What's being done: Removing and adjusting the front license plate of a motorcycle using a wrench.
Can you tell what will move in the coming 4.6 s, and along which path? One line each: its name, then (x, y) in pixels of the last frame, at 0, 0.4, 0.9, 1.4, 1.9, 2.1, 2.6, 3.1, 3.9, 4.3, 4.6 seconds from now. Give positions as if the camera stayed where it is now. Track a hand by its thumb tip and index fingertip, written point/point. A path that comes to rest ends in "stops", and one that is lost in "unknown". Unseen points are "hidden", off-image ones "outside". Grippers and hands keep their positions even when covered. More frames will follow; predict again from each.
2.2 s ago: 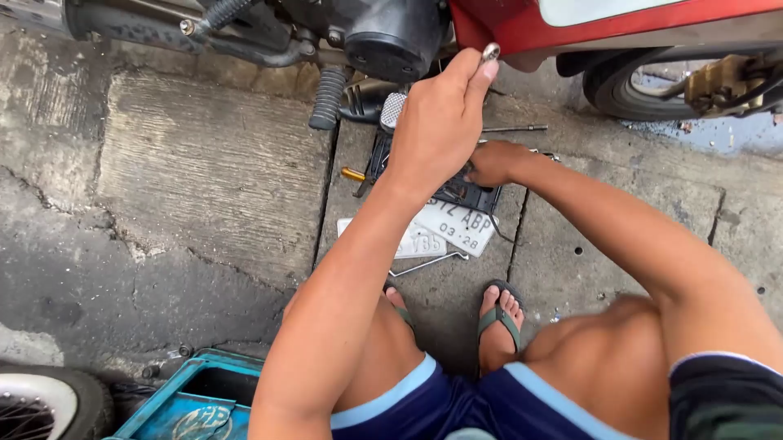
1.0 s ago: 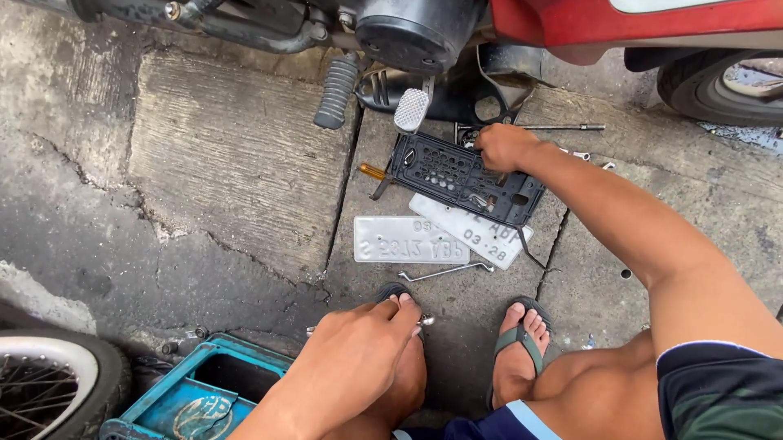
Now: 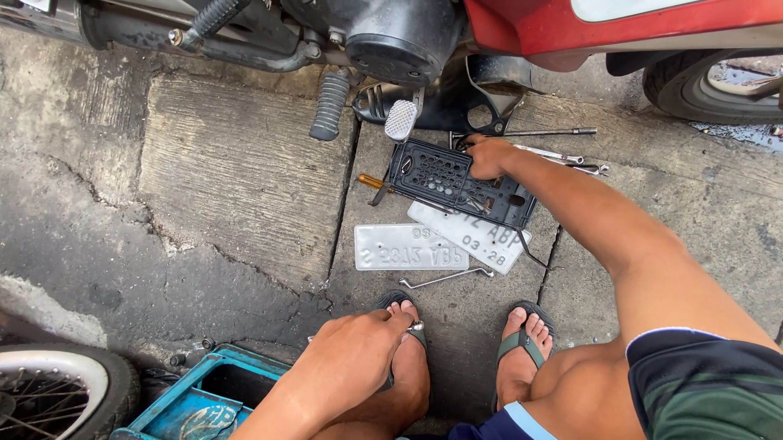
small silver ring wrench: (367, 332) (368, 331) (369, 336) (366, 233) (372, 208) (356, 211) (393, 273) (415, 272) (409, 275) (412, 280) (416, 284)
left hand: (389, 341)/(407, 311) (392, 337)/(412, 310) (391, 356)/(402, 348) (377, 242)/(374, 241) (395, 216)/(392, 213) (383, 205)/(381, 204) (421, 271)/(420, 275) (442, 270)/(440, 276) (437, 275)/(435, 279) (439, 281)/(437, 286) (442, 288)/(440, 292)
right hand: (480, 168)/(464, 149) (479, 168)/(479, 169) (488, 167)/(490, 167) (418, 199)/(411, 190) (436, 205)/(403, 221) (426, 181)/(412, 191) (457, 149)/(458, 143) (448, 151)/(463, 146) (436, 152)/(457, 159) (431, 150)/(456, 159) (433, 149)/(458, 153)

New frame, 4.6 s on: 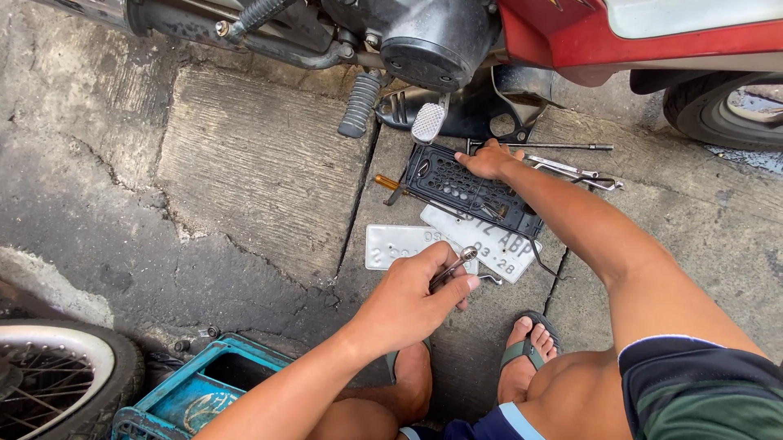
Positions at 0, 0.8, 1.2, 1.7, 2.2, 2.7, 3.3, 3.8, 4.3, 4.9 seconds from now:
small silver ring wrench: (442, 277) (441, 283) (437, 284) (440, 288) (440, 282) (439, 282) (433, 285) (447, 298) (458, 273) (397, 192)
left hand: (468, 282)/(465, 287) (465, 286)/(461, 293) (461, 287)/(459, 292) (463, 292)/(460, 296) (468, 286)/(453, 293) (468, 287)/(453, 292) (462, 288)/(449, 295) (480, 302)/(466, 310) (485, 303)/(470, 286) (426, 192)/(432, 175)
right hand: (453, 153)/(476, 158) (454, 158)/(479, 156) (475, 155)/(486, 164) (462, 156)/(479, 153) (461, 143)/(477, 149) (461, 143)/(482, 150) (461, 141)/(480, 147) (496, 153)/(492, 156) (501, 142)/(502, 140) (499, 152)/(483, 134)

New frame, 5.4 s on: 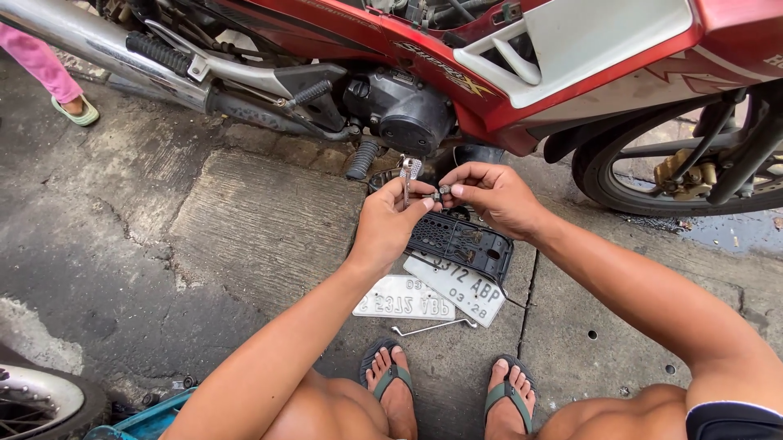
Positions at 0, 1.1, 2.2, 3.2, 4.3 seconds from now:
right hand: (450, 190)/(442, 181) (440, 203)/(440, 185) (444, 187)/(440, 177) stops

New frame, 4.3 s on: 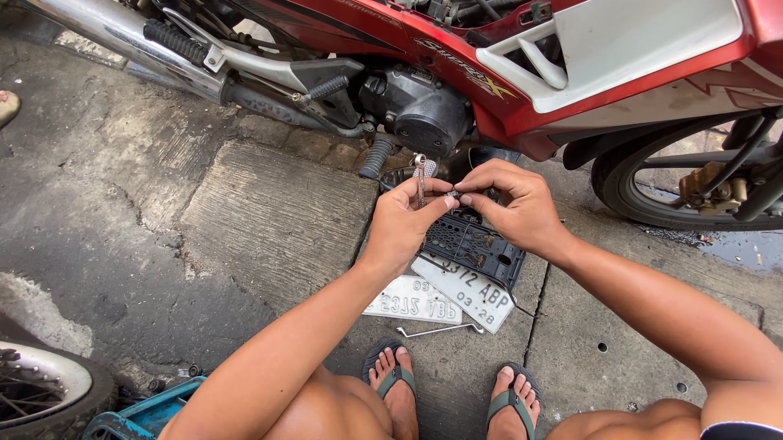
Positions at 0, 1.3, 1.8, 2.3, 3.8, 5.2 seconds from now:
right hand: (460, 193)/(459, 185) (456, 196)/(454, 188) (461, 200)/(458, 189) (465, 196)/(458, 191) (462, 197)/(461, 192) (467, 177)/(458, 208)

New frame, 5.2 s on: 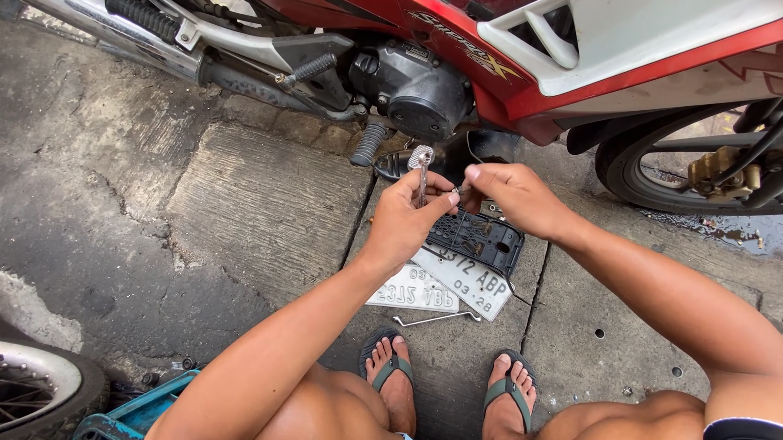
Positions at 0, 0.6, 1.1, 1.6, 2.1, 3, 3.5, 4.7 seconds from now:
right hand: (467, 169)/(458, 201) (463, 206)/(459, 179) (464, 198)/(463, 202) (468, 182)/(463, 211) (466, 178)/(462, 198) (464, 188)/(462, 189) (465, 186)/(462, 188) (462, 182)/(459, 206)

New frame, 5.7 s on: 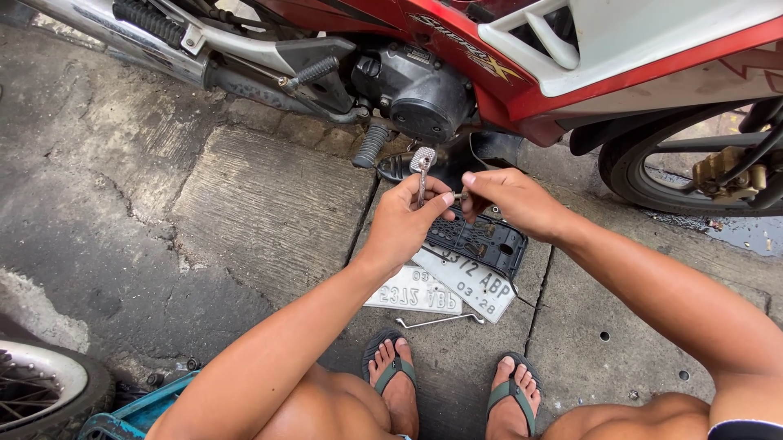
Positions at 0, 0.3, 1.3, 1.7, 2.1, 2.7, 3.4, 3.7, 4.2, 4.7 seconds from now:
small silver ring wrench: (421, 202) (419, 203) (421, 208) (420, 206) (420, 207) (420, 207) (424, 216) stops
left hand: (448, 196)/(448, 190) (447, 195)/(448, 188) (445, 191)/(451, 196) (444, 190)/(449, 192) (446, 190)/(450, 194) (442, 187)/(449, 192) (443, 188)/(452, 206) (438, 184)/(451, 210) (446, 188)/(448, 198) (449, 185)/(446, 215)
right hand: (467, 174)/(464, 209) (461, 190)/(458, 200) (464, 203)/(459, 192) (462, 182)/(459, 205) (463, 203)/(460, 189) (459, 190)/(458, 194) (466, 191)/(461, 201) (465, 196)/(459, 201) (462, 200)/(461, 192) (459, 200)/(459, 198)

